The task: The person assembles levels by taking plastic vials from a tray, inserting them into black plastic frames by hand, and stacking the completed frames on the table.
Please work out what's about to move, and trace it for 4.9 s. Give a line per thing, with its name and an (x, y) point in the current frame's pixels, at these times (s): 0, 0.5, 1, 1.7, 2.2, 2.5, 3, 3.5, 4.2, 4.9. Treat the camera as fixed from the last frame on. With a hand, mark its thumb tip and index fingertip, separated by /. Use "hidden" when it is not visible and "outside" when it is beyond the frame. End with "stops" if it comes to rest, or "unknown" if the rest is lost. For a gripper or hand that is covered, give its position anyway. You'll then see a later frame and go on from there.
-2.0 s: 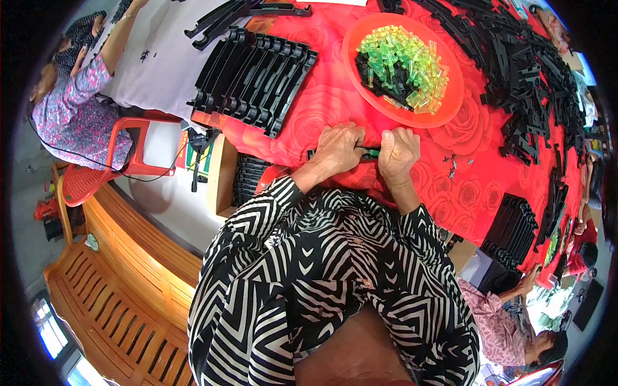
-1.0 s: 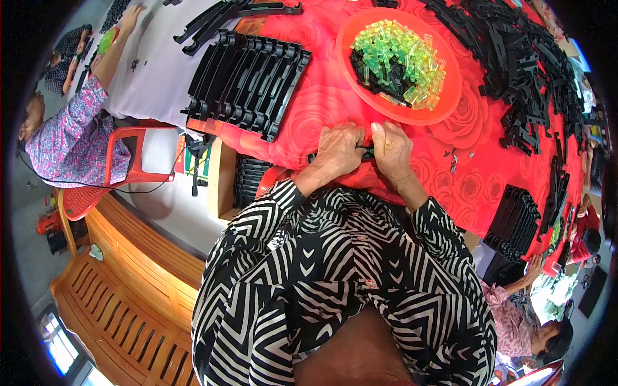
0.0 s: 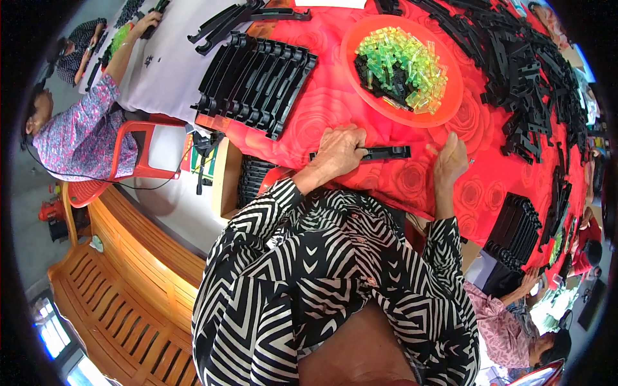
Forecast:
black plastic level frame: (362, 153) (374, 146) (382, 151) (388, 150) (391, 150) (393, 152) (388, 149) (380, 161) stops
right hand: (447, 134)/(443, 147) (451, 125)/(454, 134) (384, 152)/(407, 138) (396, 143)/(411, 138) (400, 141)/(414, 132) (399, 145)/(418, 141) (396, 149)/(415, 138) (390, 159)/(398, 144) (374, 160)/(382, 151) (377, 161)/(384, 149)

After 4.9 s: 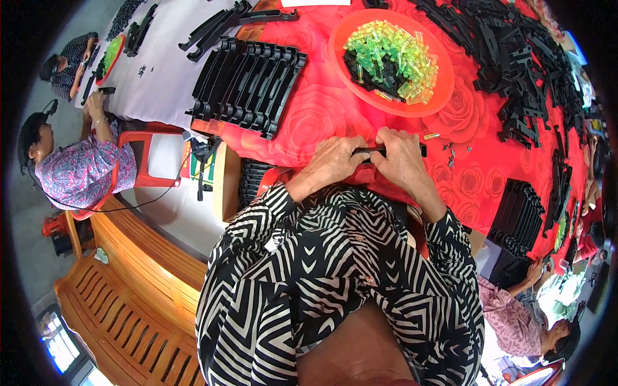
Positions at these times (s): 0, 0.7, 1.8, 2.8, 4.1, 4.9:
black plastic level frame: (375, 152) (391, 153) (358, 129) (356, 135) (342, 144) (340, 143)
left hand: (366, 154)/(363, 147) (370, 160)/(369, 161) (353, 131)/(347, 132) (356, 135)/(351, 132) (345, 145)/(340, 139) (349, 144)/(345, 144)
right hand: (374, 156)/(380, 143) (409, 151)/(418, 122) (400, 132)/(405, 109) (369, 150)/(362, 122) (426, 137)/(425, 130) (365, 150)/(366, 144)

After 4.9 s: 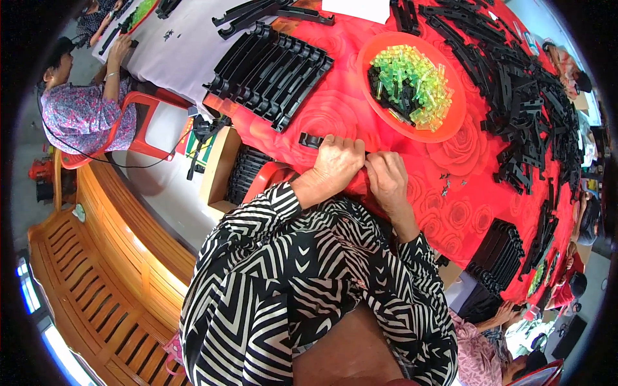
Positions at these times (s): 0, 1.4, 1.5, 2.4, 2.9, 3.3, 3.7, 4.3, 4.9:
left hand: (354, 154)/(351, 153) (348, 169)/(355, 154) stops

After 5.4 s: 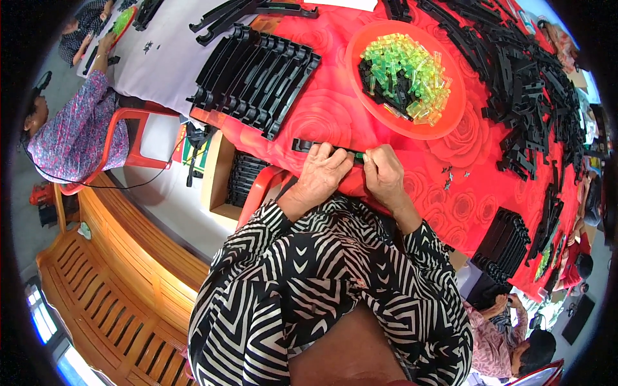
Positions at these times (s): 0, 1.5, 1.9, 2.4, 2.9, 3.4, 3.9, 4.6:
yellow plastic vial: hidden hidden (389, 158) (419, 149) (420, 166) (420, 166) (414, 166) (382, 176)
left hand: (344, 170)/(350, 156) (344, 171)/(351, 157) (341, 169)/(348, 156) (338, 169)/(350, 152) (336, 165)/(331, 148) (333, 160)/(337, 149) (332, 161)/(341, 147) (335, 158)/(351, 150)
right hand: (367, 155)/(370, 157) (365, 161)/(367, 160) (390, 163)/(392, 160) (421, 154)/(423, 145) (360, 166)/(360, 151) (353, 167)/(350, 151) (413, 171)/(416, 160) (382, 172)/(386, 166)

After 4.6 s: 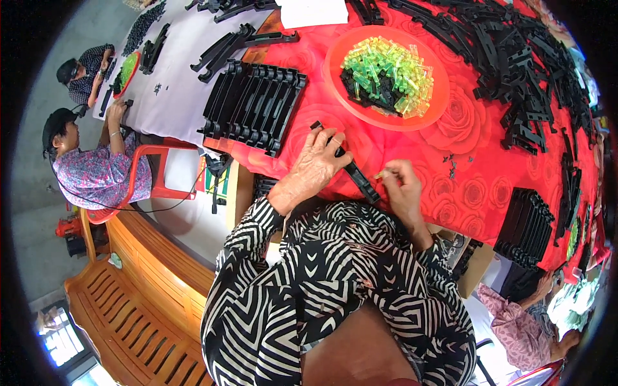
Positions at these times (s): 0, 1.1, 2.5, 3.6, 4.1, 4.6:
left hand: (336, 165)/(350, 156) (330, 175)/(338, 163) (340, 176)/(348, 165) stops
right hand: (385, 172)/(387, 166) (396, 173)/(398, 167) (367, 167)/(369, 162) (363, 166)/(363, 165) stops

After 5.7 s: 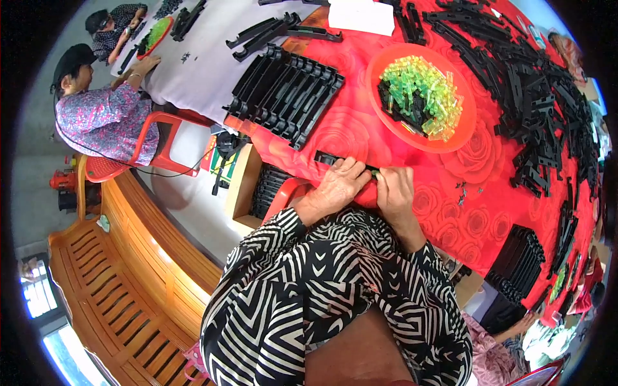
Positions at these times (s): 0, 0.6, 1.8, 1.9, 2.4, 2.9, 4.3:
black plastic level frame: (361, 169) (327, 139) (258, 82) (253, 82) stops
yellow plastic vial: hidden (427, 183) (413, 183) (410, 181) (407, 180) (464, 163) hidden
left hand: (359, 186)/(367, 173) (319, 158)/(323, 145) (268, 92)/(268, 83) (266, 91)/(263, 83) (367, 164)/(368, 160) (368, 166)/(366, 163) (368, 167)/(365, 165)
right hand: (382, 174)/(382, 170) (435, 184)/(436, 185) (419, 183)/(421, 183) (417, 182)/(419, 182) (416, 181)/(417, 180) (471, 161)/(471, 161) (506, 156)/(509, 151)

